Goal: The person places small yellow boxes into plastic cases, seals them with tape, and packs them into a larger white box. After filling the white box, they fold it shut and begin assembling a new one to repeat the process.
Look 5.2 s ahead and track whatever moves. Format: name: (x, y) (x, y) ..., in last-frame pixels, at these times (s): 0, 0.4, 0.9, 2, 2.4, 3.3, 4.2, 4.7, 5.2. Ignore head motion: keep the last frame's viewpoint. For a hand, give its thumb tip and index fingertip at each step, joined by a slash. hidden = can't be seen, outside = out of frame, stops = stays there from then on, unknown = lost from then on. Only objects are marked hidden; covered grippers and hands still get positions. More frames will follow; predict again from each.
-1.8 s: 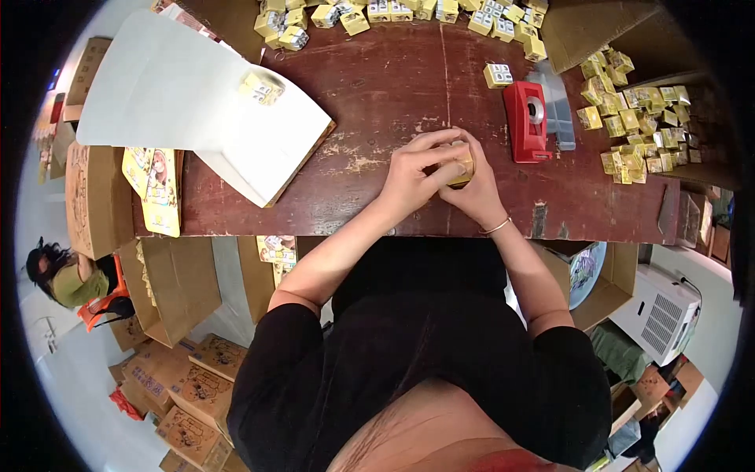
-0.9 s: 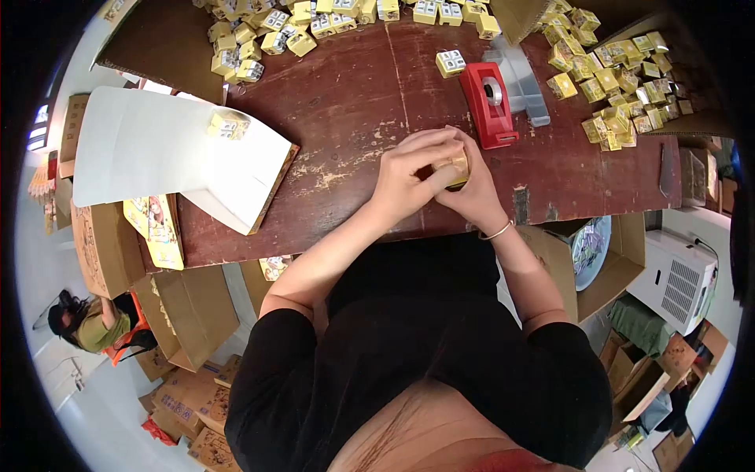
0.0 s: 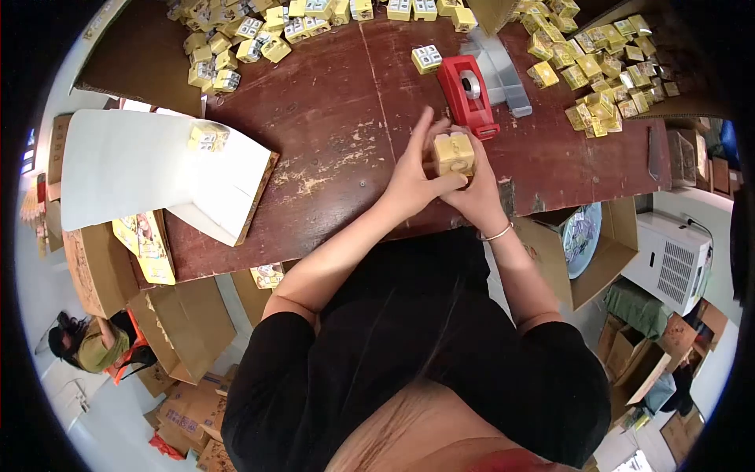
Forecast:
clear plastic case filled with yellow boxes: (453, 156) (477, 162) (472, 162) (441, 149) (468, 147) (399, 153) (195, 158) stops
clear plastic case: hidden hidden hidden hidden hidden hidden hidden (504, 71) (473, 84)
left hand: (454, 172)/(443, 117) (473, 178)/(476, 144) (469, 182)/(475, 148) (450, 165)/(445, 129) (472, 172)/(477, 125) (407, 174)/(399, 141) (209, 162)/(193, 165) (195, 180)/(170, 194) (383, 112)/(369, 73)
right hand: (438, 181)/(458, 128) (489, 123)/(491, 118) (492, 141)/(489, 140) (471, 159)/(470, 146) (494, 129)/(496, 125) (408, 156)/(411, 142) (498, 77)/(520, 79) (506, 79)/(518, 84) (505, 107)/(506, 97)

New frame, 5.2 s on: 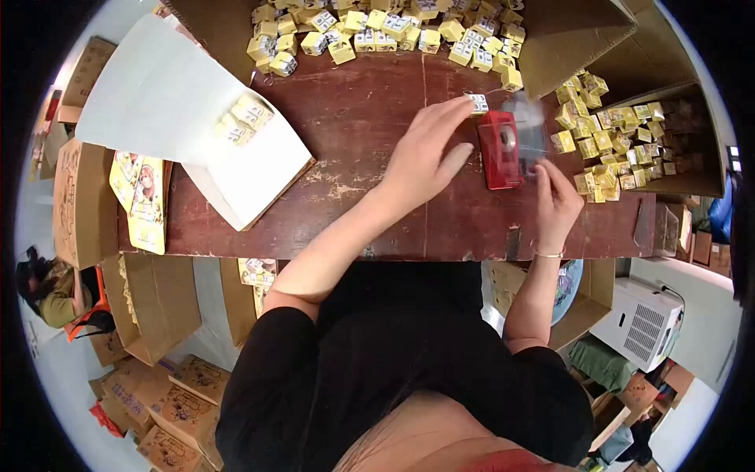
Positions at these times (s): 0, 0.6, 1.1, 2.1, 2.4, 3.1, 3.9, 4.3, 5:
clear plastic case: (523, 142) (443, 142) (424, 154) (443, 194) (446, 195) (497, 153) (407, 154) (382, 168) (383, 178)
small yellow box: hidden hidden hidden hidden hidden hidden (461, 191) (459, 199) (408, 171)
left hand: (459, 145)/(462, 110) (432, 121)/(426, 119) (422, 163)/(419, 138) (444, 176)/(452, 163) (447, 177)/(454, 165) (460, 176)/(457, 123) (404, 167)/(415, 143) (386, 189)/(382, 159) (384, 189)/(368, 167)
right hand: (543, 167)/(545, 158) (440, 163)/(460, 115) (429, 164)/(437, 130) (428, 209)/(433, 166) (430, 210)/(433, 170) (506, 180)/(510, 158) (472, 199)/(473, 188) (463, 207)/(462, 184) (414, 185)/(420, 152)

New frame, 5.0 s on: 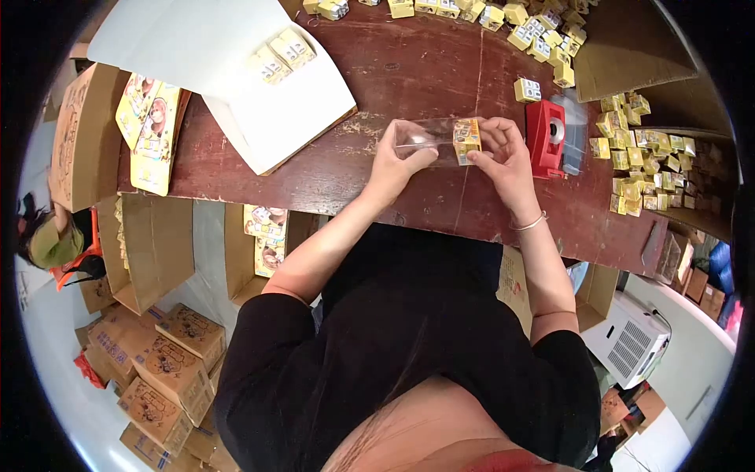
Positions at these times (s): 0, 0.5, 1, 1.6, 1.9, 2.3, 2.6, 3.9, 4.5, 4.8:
clear plastic case: (436, 142) (439, 142) (421, 142) (423, 141) (441, 158) (446, 150) (450, 162) (512, 185) (524, 192) (525, 198)
small yellow box: (466, 139) (439, 142) (407, 163) (403, 172) (426, 172) hidden hidden hidden hidden hidden
small yellow box with white and blue top: (527, 90) (527, 90) (525, 89) (504, 104) (466, 138) (444, 149) (447, 159) (504, 182) (514, 189) (515, 196)
left hand: (436, 153)/(421, 127) (452, 159)/(435, 133) (395, 135)/(410, 135) (415, 149)/(423, 143) (445, 169)/(444, 146) (453, 168)/(446, 127) (457, 166)/(458, 133) (520, 177)/(529, 164) (529, 187)/(541, 171) (523, 197)/(542, 175)
right hand: (469, 155)/(482, 124) (459, 175)/(457, 145) (514, 87)/(523, 77) (513, 116)/(500, 84) (487, 142)/(461, 116) (485, 152)/(482, 152) (460, 159)/(460, 165) (486, 190)/(516, 151) (493, 195)/(524, 157) (493, 201)/(522, 162)

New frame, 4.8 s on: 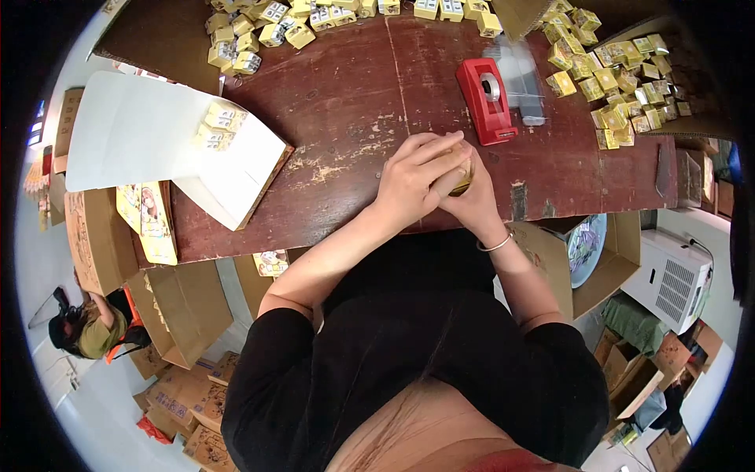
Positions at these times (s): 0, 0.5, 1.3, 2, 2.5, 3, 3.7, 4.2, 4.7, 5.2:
clear plastic case: (460, 175) (489, 162) (464, 145) (467, 150) (488, 145) (454, 140) (321, 221) (202, 153) (195, 166) (197, 167)
small yellow box: hidden hidden hidden (451, 148) (488, 143) (457, 140) (313, 233) hidden hidden hidden
small yellow box with white and blue top: (461, 175) (490, 162) (465, 145) (481, 156) hidden hidden (306, 205) hidden hidden hidden
clear plastic case: hidden hidden hidden hidden hidden hidden hidden (527, 84) (545, 89) (425, 115)
left hand: (456, 175)/(465, 144) (487, 179)/(492, 145) (462, 157)/(455, 129) (463, 169)/(455, 124) (487, 168)/(492, 133) (448, 152)/(447, 119) (286, 195)/(312, 181) (212, 159)/(193, 167) (203, 166)/(169, 178) (403, 115)/(397, 112)
right hand: (429, 190)/(449, 137) (508, 124)/(508, 121) (494, 166)/(488, 166) (475, 165)/(478, 141) (518, 133)/(520, 130) (482, 159)/(477, 163) (339, 224)/(308, 202) (517, 71)/(528, 67) (547, 84)/(555, 88) (440, 135)/(442, 105)

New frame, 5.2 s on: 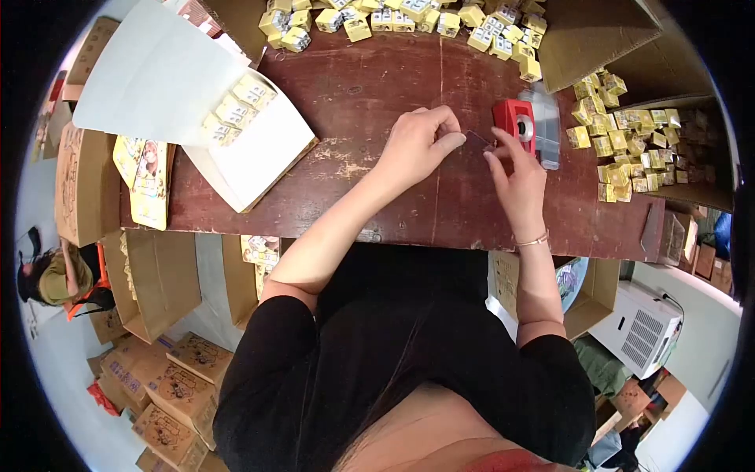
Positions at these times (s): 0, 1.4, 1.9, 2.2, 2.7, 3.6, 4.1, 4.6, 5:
clear plastic case: (475, 140) (456, 187) (461, 195) (465, 204) (527, 150) (393, 135) (405, 158) (394, 163) (389, 158)
small yellow box: hidden hidden hidden hidden hidden (465, 170) (424, 131) (430, 152) (433, 143)
left hand: (458, 135)/(452, 131) (456, 170)/(468, 155) (461, 161)/(470, 152) (465, 181)/(477, 167) (489, 164)/(487, 101) (396, 144)/(407, 132) (420, 184)/(408, 156) (398, 175)/(378, 149) (393, 171)/(370, 148)
right hand: (482, 161)/(491, 135) (439, 199)/(447, 157) (444, 202)/(447, 158) (453, 200)/(452, 159) (543, 177)/(547, 153) (470, 167)/(477, 145) (434, 146)/(432, 121) (436, 161)/(426, 137) (436, 153)/(429, 128)

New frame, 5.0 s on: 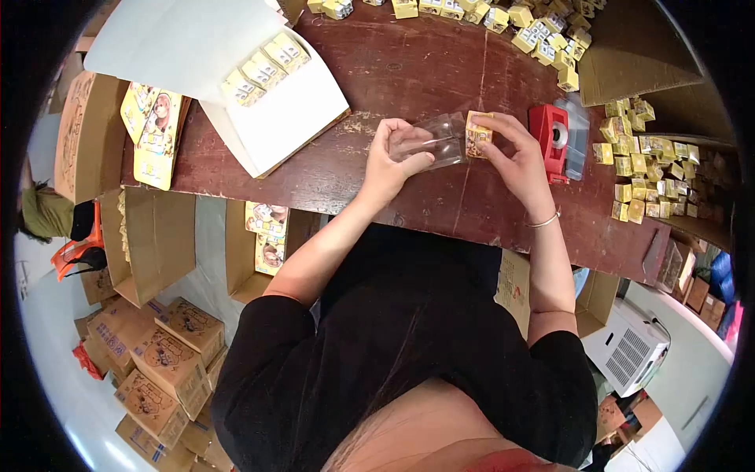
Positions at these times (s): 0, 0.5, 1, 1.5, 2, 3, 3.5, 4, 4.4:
clear plastic case: (429, 142) (435, 142) (432, 132) (412, 120) (415, 132) (435, 139) (437, 135) (491, 143) (519, 130)
small yellow box: (479, 135) (462, 133) (414, 134) (409, 145) (398, 159) (435, 160) (443, 158) (506, 137) (526, 130)
small yellow box with white and blue top: hidden hidden hidden (504, 55) (493, 98) (434, 132) (433, 132) (453, 143) (431, 123)
left hand: (433, 156)/(411, 128) (444, 160)/(421, 126) (439, 150)/(426, 125) (404, 119)/(420, 117) (414, 147)/(416, 133) (446, 146)/(439, 120) (441, 130)/(441, 116) (435, 112)/(461, 121) (453, 138)/(439, 92)
right hand: (480, 145)/(477, 119) (472, 146)/(475, 122) (458, 161)/(436, 133) (506, 57)/(504, 37) (500, 113)/(489, 81) (491, 133)/(483, 125) (454, 154)/(461, 125) (497, 119)/(500, 112) (521, 108)/(530, 108)

